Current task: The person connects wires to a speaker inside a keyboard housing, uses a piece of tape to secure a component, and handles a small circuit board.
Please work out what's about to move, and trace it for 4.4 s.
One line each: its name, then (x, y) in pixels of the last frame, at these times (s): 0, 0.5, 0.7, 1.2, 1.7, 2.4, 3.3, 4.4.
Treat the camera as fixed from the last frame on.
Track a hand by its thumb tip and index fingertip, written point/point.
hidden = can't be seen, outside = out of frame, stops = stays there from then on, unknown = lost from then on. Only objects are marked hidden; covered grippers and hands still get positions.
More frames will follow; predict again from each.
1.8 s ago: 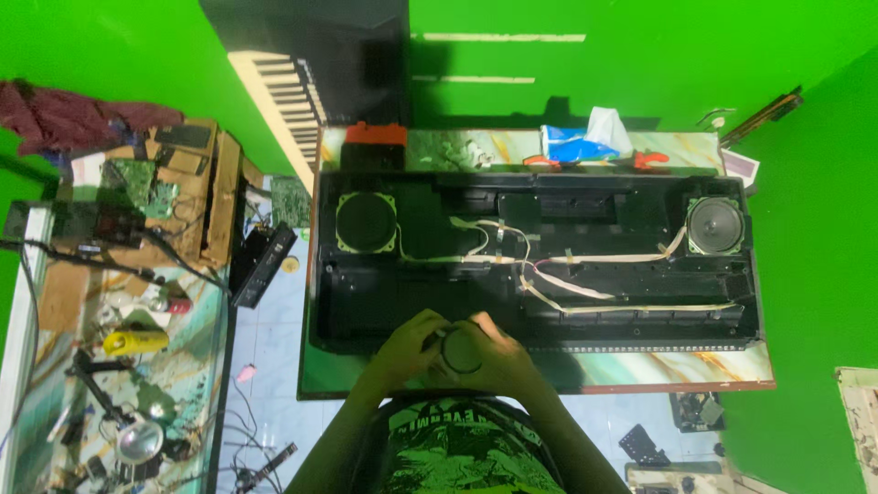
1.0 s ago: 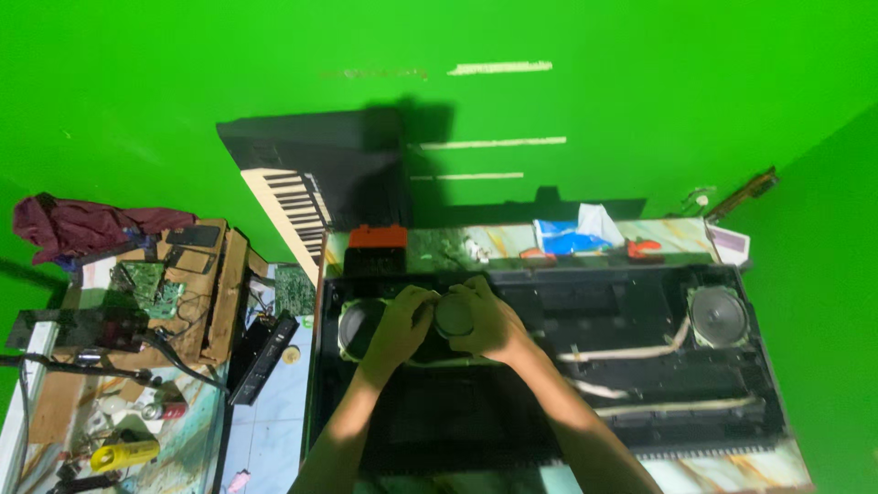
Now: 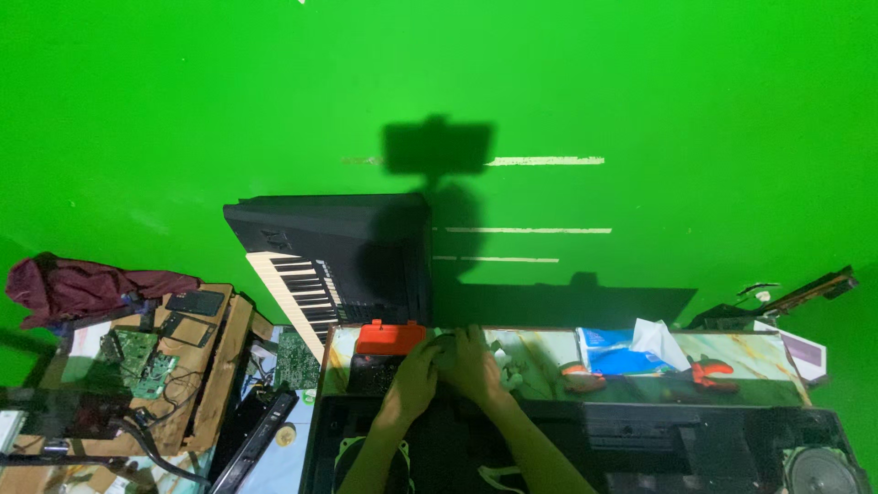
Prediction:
small enamel mug: (444, 353) (449, 353) (448, 353) (448, 349) (452, 317) stops
left hand: (432, 366)/(439, 345) (438, 368)/(438, 344) (439, 370)/(438, 345) (439, 394)/(431, 364) (432, 487)/(423, 453) outside outside outside
right hand: (441, 361)/(452, 331) (447, 366)/(455, 327) (446, 373)/(457, 327) (447, 396)/(460, 347) (464, 493)/(479, 430) outside outside outside

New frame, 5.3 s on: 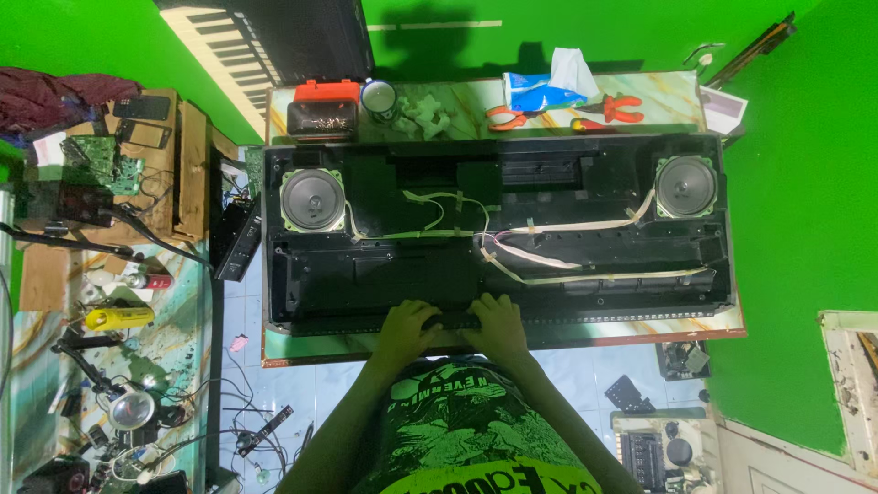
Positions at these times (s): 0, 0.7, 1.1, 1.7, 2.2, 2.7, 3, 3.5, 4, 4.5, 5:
left hand: (440, 329)/(438, 312) (440, 331)/(437, 315) (449, 324)/(447, 307) (459, 303)/(455, 285) (466, 308)/(461, 295) (468, 310)/(463, 301) (457, 301)/(454, 292) (374, 241)/(371, 235) (296, 154)/(293, 147) (284, 114)/(278, 104) (293, 125)/(288, 121)
right hand: (463, 333)/(471, 310) (461, 336)/(471, 316) (463, 317)/(475, 310) (472, 299)/(477, 289) (481, 315)/(481, 303) (483, 315)/(485, 306) (474, 303)/(477, 296) (407, 250)/(405, 238) (343, 151)/(344, 146) (351, 118)/(359, 101) (357, 128)/(367, 117)

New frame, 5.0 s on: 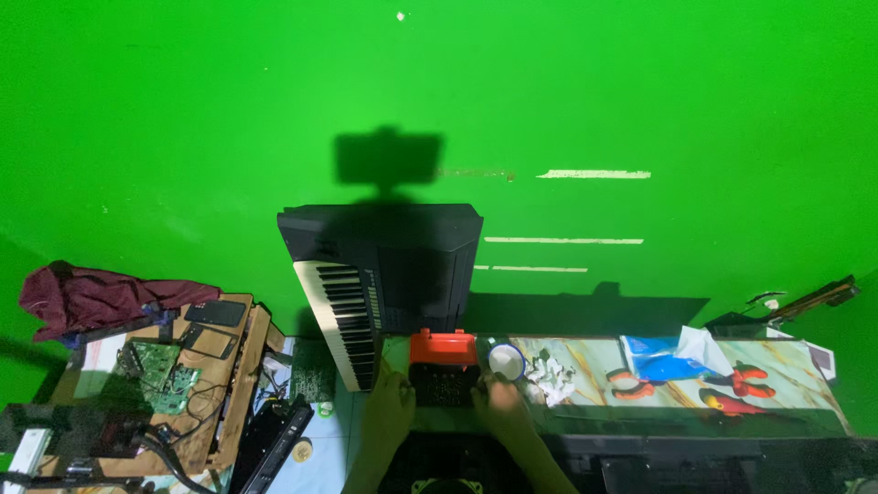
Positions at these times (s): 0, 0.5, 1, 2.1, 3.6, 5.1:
screw box with orange lid: (443, 368) (443, 371) (442, 368) (471, 436) outside outside
left hand: (411, 390)/(404, 382) (409, 391)/(404, 379) (406, 387)/(400, 375) (429, 467)/(420, 449) outside outside
right hand: (474, 391)/(485, 380) (475, 394)/(490, 376) (477, 392)/(491, 376) (524, 465)/(529, 445) outside outside

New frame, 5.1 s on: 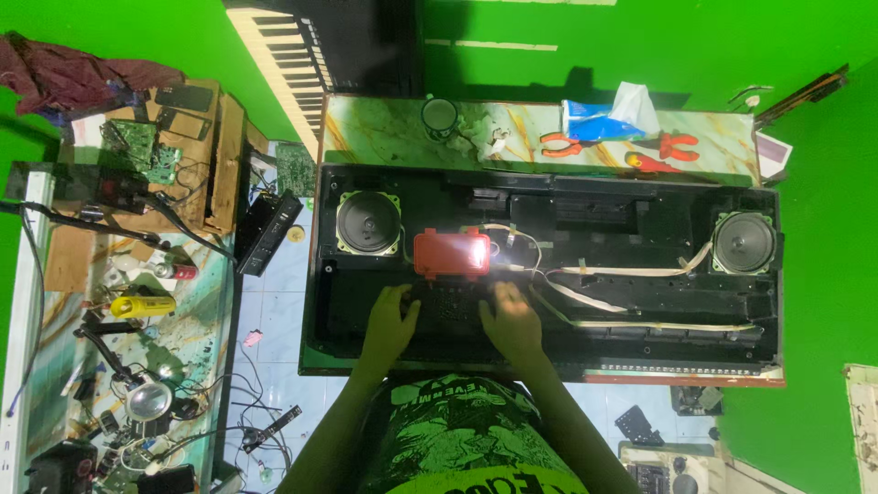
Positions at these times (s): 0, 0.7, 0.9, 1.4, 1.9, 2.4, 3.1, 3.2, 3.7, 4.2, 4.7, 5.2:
left hand: (417, 302)/(409, 287) (417, 284)/(413, 273) (415, 280)/(411, 270) (408, 277)/(409, 265) (407, 278)/(409, 267) (415, 288)/(414, 277) (442, 305)/(440, 291) (457, 307)/(455, 290) (551, 292)/(553, 261) (601, 303)/(611, 270) (675, 268)/(685, 238) (734, 201)/(739, 173)
right hand: (482, 304)/(495, 287) (454, 281)/(460, 272) (436, 279)/(441, 271) (422, 276)/(433, 276) (420, 276)/(430, 274) (428, 291)/(434, 286) (461, 314)/(463, 303) (474, 312)/(478, 298) (573, 305)/(593, 274) (616, 315)/(642, 284) (684, 281)/(712, 256) (733, 226)/(747, 200)

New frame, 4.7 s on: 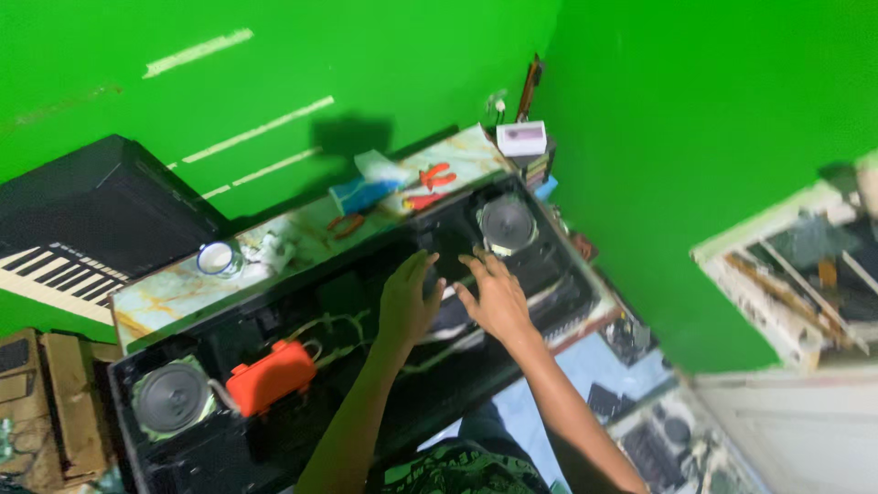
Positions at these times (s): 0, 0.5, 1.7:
left hand: (443, 281)/(434, 255) (462, 203)/(451, 182) (434, 204)/(424, 195)
right hand: (457, 287)/(464, 255) (482, 217)/(480, 193) (449, 208)/(443, 204)

